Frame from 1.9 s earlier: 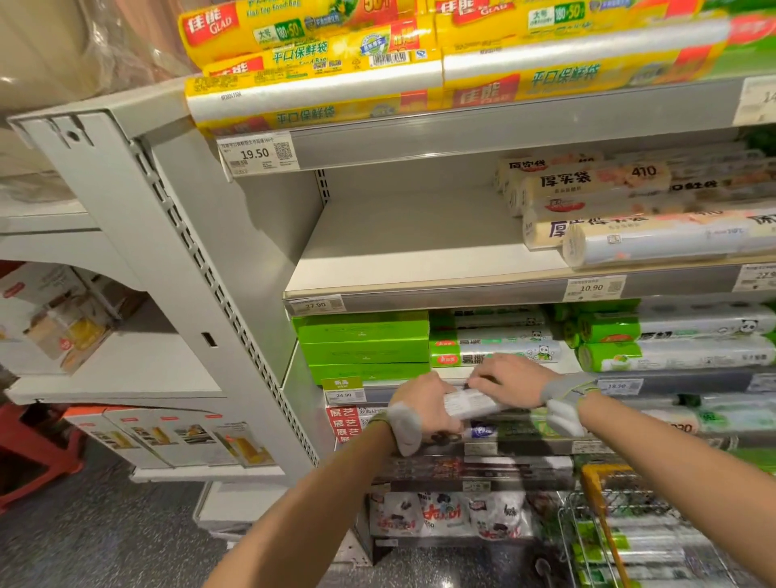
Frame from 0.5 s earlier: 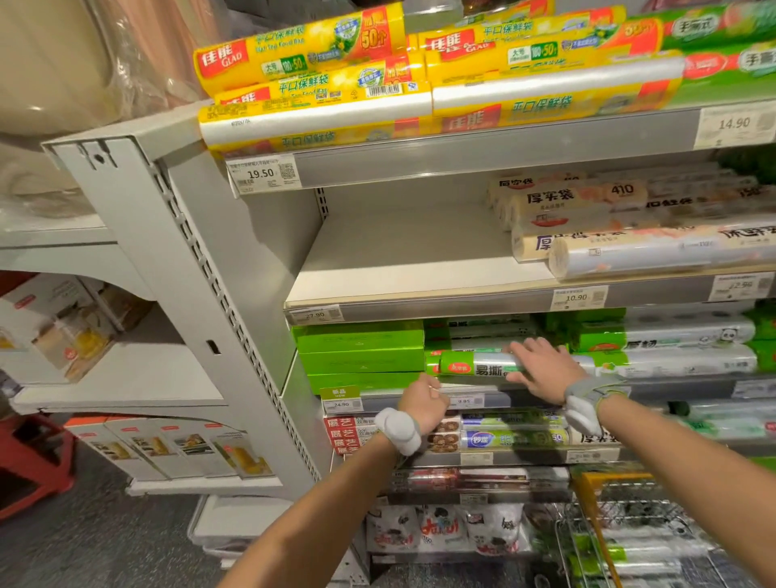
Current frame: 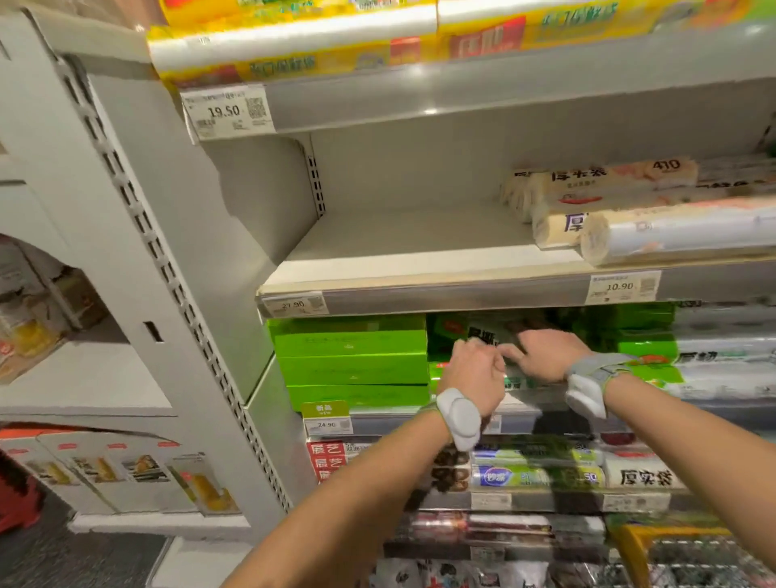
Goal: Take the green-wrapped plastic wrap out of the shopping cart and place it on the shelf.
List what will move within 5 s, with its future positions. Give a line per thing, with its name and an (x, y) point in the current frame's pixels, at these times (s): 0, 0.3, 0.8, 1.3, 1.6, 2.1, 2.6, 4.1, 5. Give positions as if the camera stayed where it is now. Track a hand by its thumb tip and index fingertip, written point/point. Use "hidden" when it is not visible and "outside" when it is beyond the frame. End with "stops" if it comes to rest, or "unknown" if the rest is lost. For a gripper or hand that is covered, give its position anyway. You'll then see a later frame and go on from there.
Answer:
green-ended plastic wrap roll: (503, 337) (491, 329) (491, 298) (482, 286) (480, 286) (478, 289) hidden hidden hidden
green-ended plastic wrap roll: hidden hidden hidden hidden hidden hidden hidden outside (742, 521)
left hand: (489, 365)/(498, 367) (491, 350)/(488, 352) (490, 355)/(488, 353) (490, 353)/(489, 349) (489, 353)/(487, 350) (488, 350)/(480, 333) (548, 345)/(542, 344) outside outside/(728, 552)
right hand: (500, 344)/(522, 355) (502, 333)/(512, 325) (484, 295)/(494, 283) (477, 282)/(471, 270) (474, 285)/(467, 271) (477, 301)/(483, 289) (569, 379)/(561, 375) outside outside

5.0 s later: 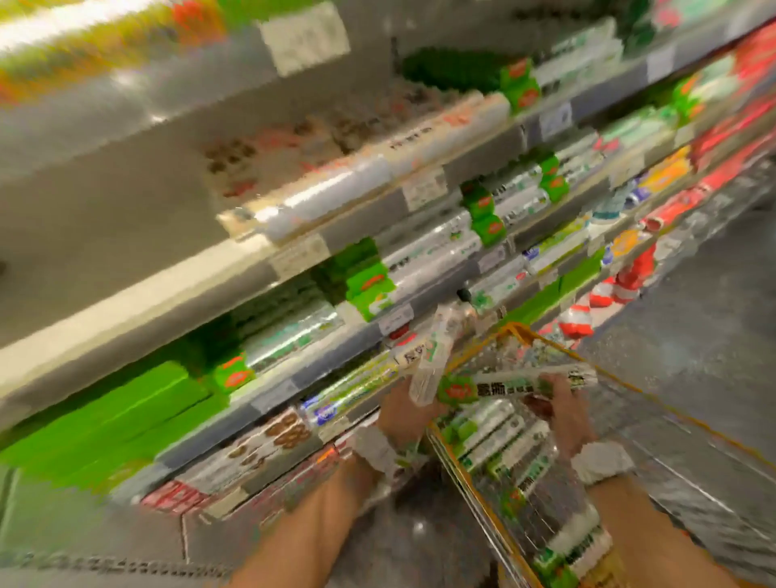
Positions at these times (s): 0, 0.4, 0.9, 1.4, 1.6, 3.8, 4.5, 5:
green-ended plastic wrap roll: (518, 384) (393, 384) (289, 422) (304, 356) (298, 347) (233, 308) (231, 305) hidden
green-ended plastic wrap roll: (429, 371) (290, 409) (186, 453) (214, 449) (264, 425) (284, 335) (272, 322) (265, 287)
left hand: (448, 409)/(431, 391) (329, 426)/(308, 414) (227, 462)/(208, 444) (219, 484)/(206, 460) (252, 460)/(249, 418) (285, 353)/(277, 343) (268, 330)/(252, 325) (262, 329)/(254, 321)
right hand: (550, 374)/(530, 382) (415, 361)/(414, 381) (277, 428)/(274, 401) (304, 365)/(299, 347) (295, 353)/(291, 334) (261, 322)/(264, 321) (268, 328)/(287, 304) (274, 304)/(267, 282)

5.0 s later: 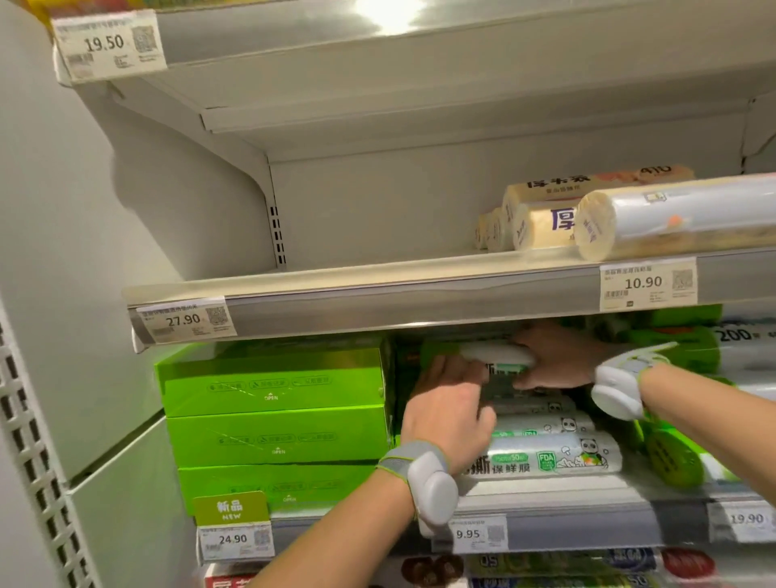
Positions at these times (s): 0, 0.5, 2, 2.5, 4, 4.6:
green-ended plastic wrap roll: (500, 361) (474, 364) hidden hidden hidden hidden
left hand: (488, 407)/(475, 394) (489, 419)/(480, 424) (494, 407)/(500, 403) outside outside outside
right hand: (507, 387)/(503, 358) (469, 378)/(452, 345) (551, 424)/(542, 407) outside outside outside

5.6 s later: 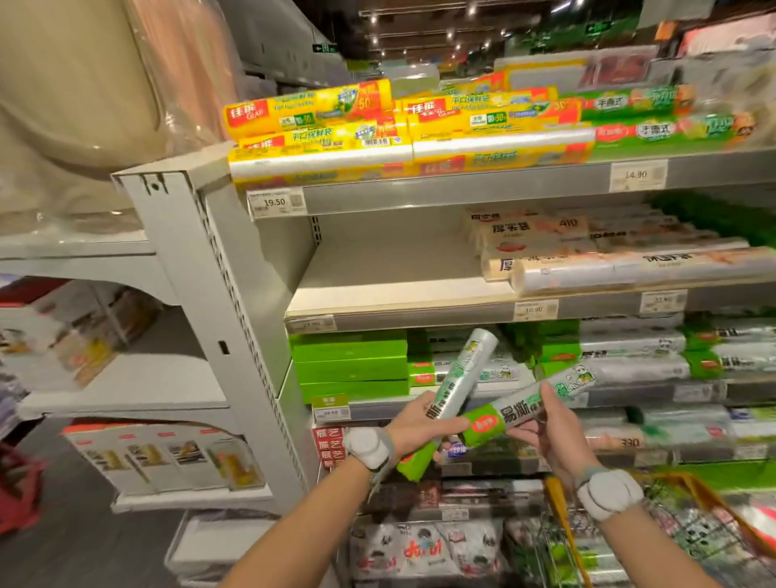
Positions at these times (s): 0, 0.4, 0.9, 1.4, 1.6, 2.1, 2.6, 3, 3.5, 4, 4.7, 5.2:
green-ended plastic wrap roll: (530, 405) (515, 405) (499, 446) (531, 392) (515, 380) (488, 351) (462, 335) (453, 327) (450, 328) (450, 331) (450, 331) hidden
green-ended plastic wrap roll: (447, 404) (431, 397) (421, 408) (419, 422) (458, 420) (480, 388) (474, 390) (463, 386) (461, 386) (468, 386) (469, 355) (453, 338)
left hand: (469, 427)/(451, 407) (459, 425)/(435, 396) (449, 440)/(426, 402) (422, 458)/(416, 432) (450, 447)/(446, 427) (469, 405)/(480, 387) (465, 399)/(470, 373) (466, 396)/(465, 380) (465, 397)/(465, 383) (465, 400)/(465, 384) (469, 360)/(466, 344) (449, 370)/(460, 364)
right hand: (538, 384)/(513, 394) (520, 394)/(507, 424) (487, 454)/(485, 435) (523, 393)/(516, 379) (503, 374)/(498, 368) (480, 341)/(481, 345) (450, 330)/(453, 321) (445, 324)/(438, 311) (440, 326)/(428, 314) (457, 360)/(452, 351) (476, 346)/(486, 356) (456, 330)/(451, 317)

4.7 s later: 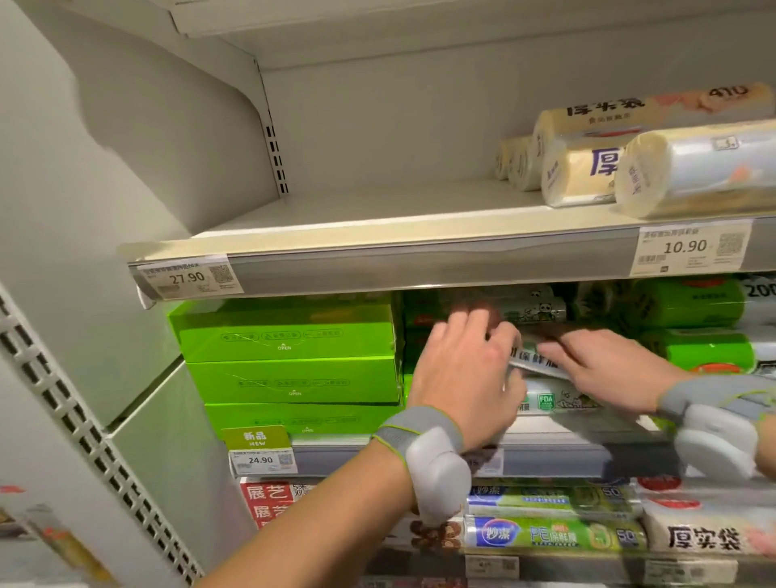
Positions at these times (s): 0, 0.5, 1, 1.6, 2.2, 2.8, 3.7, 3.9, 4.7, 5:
green-ended plastic wrap roll: (524, 358) (486, 334) (483, 332) (475, 324) hidden hidden hidden hidden hidden hidden
green-ended plastic wrap roll: hidden hidden hidden hidden hidden outside outside outside (519, 565) (424, 539)
left hand: (521, 369)/(515, 338) (479, 392)/(501, 380) (476, 393)/(498, 381) (498, 402)/(523, 394) outside outside outside outside outside outside
right hand: (532, 346)/(550, 366) (490, 323)/(481, 303) (491, 327)/(464, 307) (533, 411)/(508, 383) outside outside outside outside outside outside

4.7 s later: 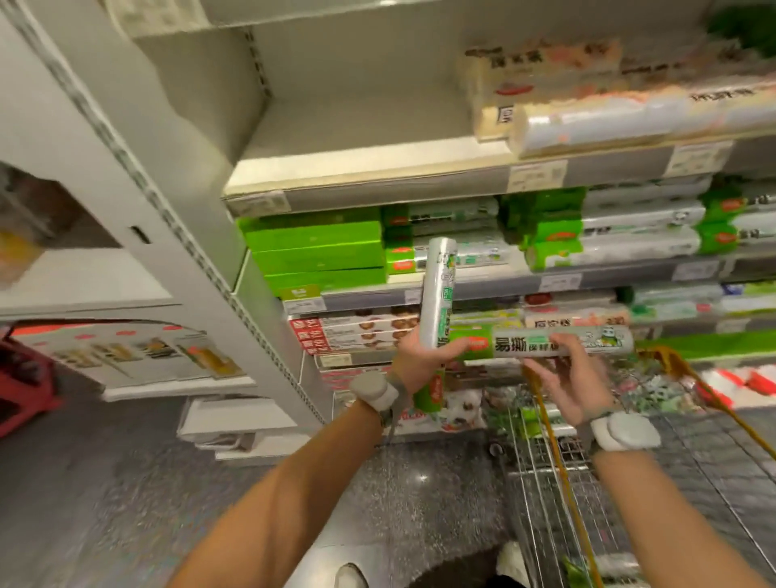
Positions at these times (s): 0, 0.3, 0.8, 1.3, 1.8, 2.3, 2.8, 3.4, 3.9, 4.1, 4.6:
green-ended plastic wrap roll: (542, 342) (499, 339) (491, 348) (494, 298) (470, 245) (446, 225) (438, 224) (435, 224) hidden hidden hidden
green-ended plastic wrap roll: (435, 323) (397, 321) (389, 321) (384, 329) (422, 318) (438, 287) (436, 288) (449, 258) (453, 241) (448, 241) (443, 240)
left hand: (472, 345)/(446, 343) (428, 345)/(417, 339) (421, 336)/(408, 334) (404, 356)/(390, 337) (406, 334)/(409, 305) (423, 298)/(425, 269) (421, 304)/(420, 272) (440, 276)/(434, 242) (422, 289)/(423, 273) (421, 292)/(425, 268) (418, 287)/(421, 267)
right hand: (545, 335)/(542, 340) (557, 314)/(560, 316) (476, 356)/(468, 329) (495, 311)/(484, 283) (467, 254)/(465, 235) (446, 236)/(438, 216) (427, 235)/(416, 204) (446, 265)/(443, 246) (453, 236)/(459, 227) (450, 236)/(464, 241) (442, 239)/(451, 240)

